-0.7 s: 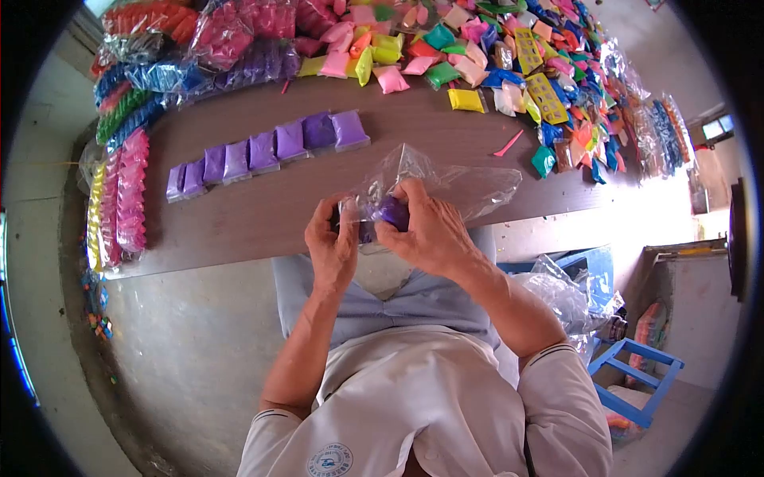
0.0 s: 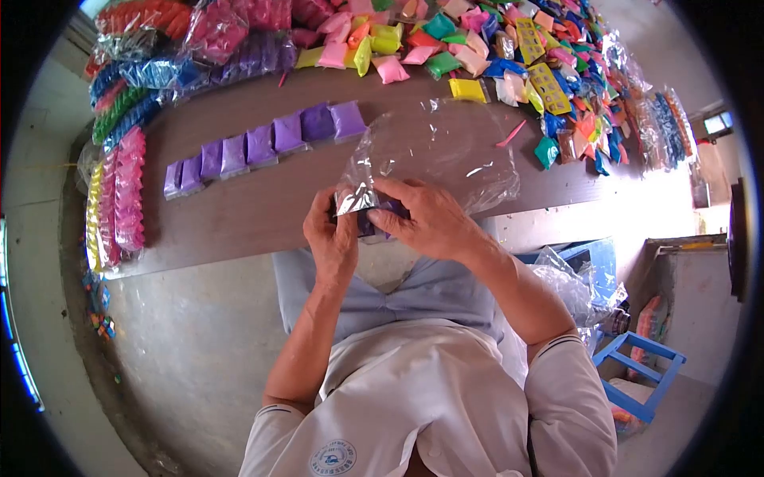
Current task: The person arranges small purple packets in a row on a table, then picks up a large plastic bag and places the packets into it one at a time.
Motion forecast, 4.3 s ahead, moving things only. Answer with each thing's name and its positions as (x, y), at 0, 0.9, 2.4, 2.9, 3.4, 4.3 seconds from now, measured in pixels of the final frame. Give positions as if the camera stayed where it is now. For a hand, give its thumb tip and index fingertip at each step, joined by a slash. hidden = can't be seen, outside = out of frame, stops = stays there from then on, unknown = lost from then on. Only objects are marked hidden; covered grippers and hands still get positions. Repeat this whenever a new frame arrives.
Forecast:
large clear plastic bag: (424, 165) (386, 196) (417, 176) (434, 161) (429, 169) (433, 175)
light purple packet: (347, 119) (347, 119) (366, 51) (420, 194) (404, 217) (396, 221)
dark purple packet: (316, 123) (316, 123) (343, 63) (399, 291) hidden hidden
right hand: (374, 215)/(378, 190) (394, 179)/(405, 176) (364, 72)/(363, 48) (402, 203)/(412, 184) (389, 187)/(412, 195) (406, 239)/(397, 198)

